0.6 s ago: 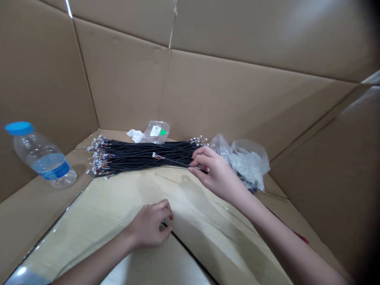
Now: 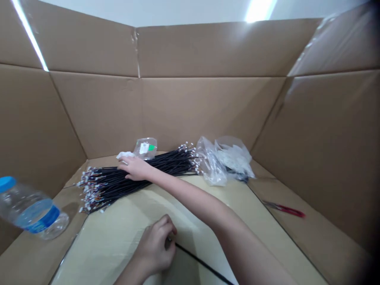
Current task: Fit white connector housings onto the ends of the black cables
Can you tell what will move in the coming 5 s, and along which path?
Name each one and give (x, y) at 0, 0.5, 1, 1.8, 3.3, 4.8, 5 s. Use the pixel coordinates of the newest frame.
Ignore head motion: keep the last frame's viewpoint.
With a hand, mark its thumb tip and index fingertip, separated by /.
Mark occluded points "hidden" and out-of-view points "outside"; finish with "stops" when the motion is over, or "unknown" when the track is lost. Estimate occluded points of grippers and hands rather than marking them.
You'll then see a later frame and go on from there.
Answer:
black cable with coloured wire ends: (214, 271) outside outside outside (252, 224) (232, 215) (229, 215)
small white connector housing: (229, 207) (229, 207) (229, 207) (229, 206) hidden (184, 227) (183, 228)
left hand: (168, 245)/(176, 240) (165, 232)/(171, 234) (160, 229)/(167, 235) (171, 239)/(169, 246) (176, 237)/(176, 242) (184, 238)/(185, 242) (183, 236)/(187, 242)
right hand: (126, 177)/(120, 169) (204, 193)/(200, 190) unknown

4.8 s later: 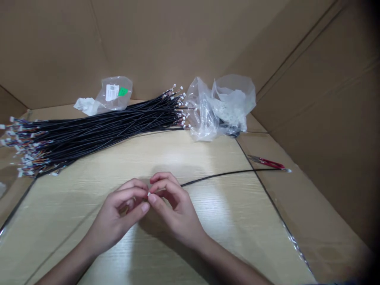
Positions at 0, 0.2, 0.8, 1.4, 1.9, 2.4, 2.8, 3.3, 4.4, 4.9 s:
black cable with coloured wire ends: (215, 175) (212, 174) (214, 175) (214, 176) (211, 177) (216, 179) (220, 182) (220, 182) (221, 183) (222, 185)
small white connector housing: (148, 194) (147, 194) (147, 198) (145, 198) (125, 179) (127, 184) (142, 202) (149, 206) (149, 205) (151, 207)
left hand: (150, 202)/(153, 203) (149, 200)/(154, 204) (147, 195)/(148, 210) (146, 195)/(146, 203) (127, 178)/(126, 184) (126, 183)/(128, 187) (139, 203)/(142, 203) (143, 206)/(148, 207) (144, 207)/(148, 206) (145, 209)/(149, 208)
right hand: (148, 196)/(147, 196) (147, 197)/(148, 197) (145, 206)/(147, 200) (147, 203)/(145, 196) (147, 202)/(144, 193) (153, 188)/(148, 187) (159, 181)/(156, 190) (159, 183)/(156, 193) (160, 183)/(158, 197) (159, 181)/(155, 191)

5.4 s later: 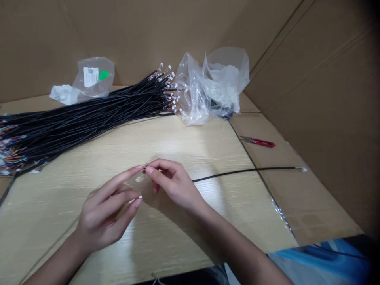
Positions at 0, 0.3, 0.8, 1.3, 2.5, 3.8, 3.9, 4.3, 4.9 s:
black cable with coloured wire ends: (221, 174) (223, 175) (224, 176) (225, 179) (228, 184) (227, 184) stops
small white connector housing: (140, 197) (141, 196) (142, 196) (144, 198) (133, 181) (132, 182) (132, 182) (131, 182) (134, 186)
left hand: (136, 199)/(139, 199) (137, 197)/(141, 196) (137, 197)/(141, 196) (138, 199)/(142, 199) (135, 183)/(136, 191) (132, 186)/(134, 189) (132, 185)/(134, 189) (133, 185)/(132, 192) (133, 189)/(135, 186)
right hand: (143, 169)/(143, 177) (145, 167)/(145, 172) (144, 168)/(148, 182) (146, 168)/(142, 175) (138, 178)/(143, 190) (136, 182)/(140, 193) (136, 182)/(140, 194) (135, 183)/(138, 194) (137, 180)/(142, 191)

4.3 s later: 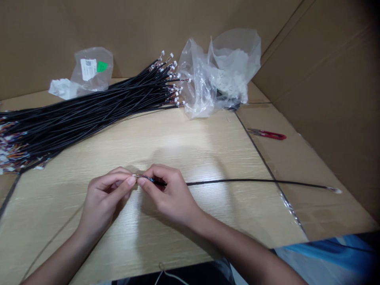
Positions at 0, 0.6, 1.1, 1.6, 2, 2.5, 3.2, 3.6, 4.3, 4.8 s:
small white connector housing: (134, 177) (136, 182) (140, 184) (140, 183) (143, 186) (145, 188) (145, 188) (145, 187) (143, 186) (133, 182)
left hand: (135, 181)/(135, 188) (136, 184)/(137, 182) (136, 189)/(139, 185) (137, 187)/(141, 184) (139, 189)/(143, 186) (141, 191)/(146, 187) (141, 188)/(145, 187) (141, 188)/(145, 187) (140, 188)/(143, 188) (135, 182)/(131, 196)
right hand: (138, 179)/(141, 190) (139, 176)/(145, 187) (144, 171)/(145, 182) (148, 172)/(144, 177) (145, 171)/(142, 177) (143, 169)/(142, 178) (134, 185)/(140, 174) (135, 177)/(138, 173) (137, 177)/(141, 174) (142, 180)/(140, 187)

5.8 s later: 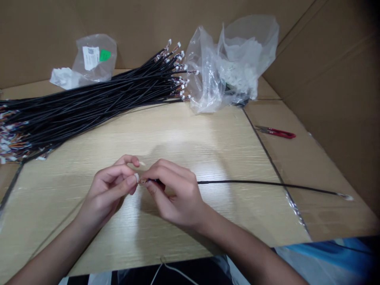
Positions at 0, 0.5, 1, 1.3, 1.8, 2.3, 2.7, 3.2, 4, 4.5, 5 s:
left hand: (138, 177)/(132, 190) (140, 177)/(137, 185) (140, 177)/(138, 185) (140, 176)/(137, 185) (139, 178)/(139, 185) (140, 176)/(138, 187) (140, 176)/(138, 186) (141, 178)/(140, 186) (137, 185)/(146, 183) (138, 178)/(138, 186) (139, 178)/(134, 191)
right hand: (147, 179)/(140, 187) (150, 179)/(141, 187) (149, 179)/(142, 189) (147, 178)/(140, 185) (148, 180)/(142, 188) (145, 181)/(142, 185) (145, 181)/(141, 186) (145, 181)/(140, 187) (145, 172)/(145, 176) (147, 172)/(146, 178) (147, 181)/(140, 187)

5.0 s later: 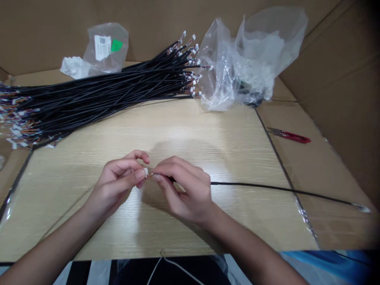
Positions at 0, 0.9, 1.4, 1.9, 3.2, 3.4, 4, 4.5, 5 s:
left hand: (149, 171)/(143, 184) (152, 171)/(146, 181) (152, 171)/(148, 182) (150, 172)/(145, 183) (150, 172)/(146, 183) (150, 173)/(145, 183) (150, 173)/(147, 182) (154, 172)/(149, 181) (146, 171)/(146, 175)
right hand: (157, 175)/(150, 180) (158, 174)/(151, 176) (157, 174)/(151, 177) (156, 176)/(152, 179) (160, 174)/(152, 180) (159, 174)/(152, 180) (159, 175)/(153, 181) (159, 174)/(152, 180) (153, 166)/(154, 171)

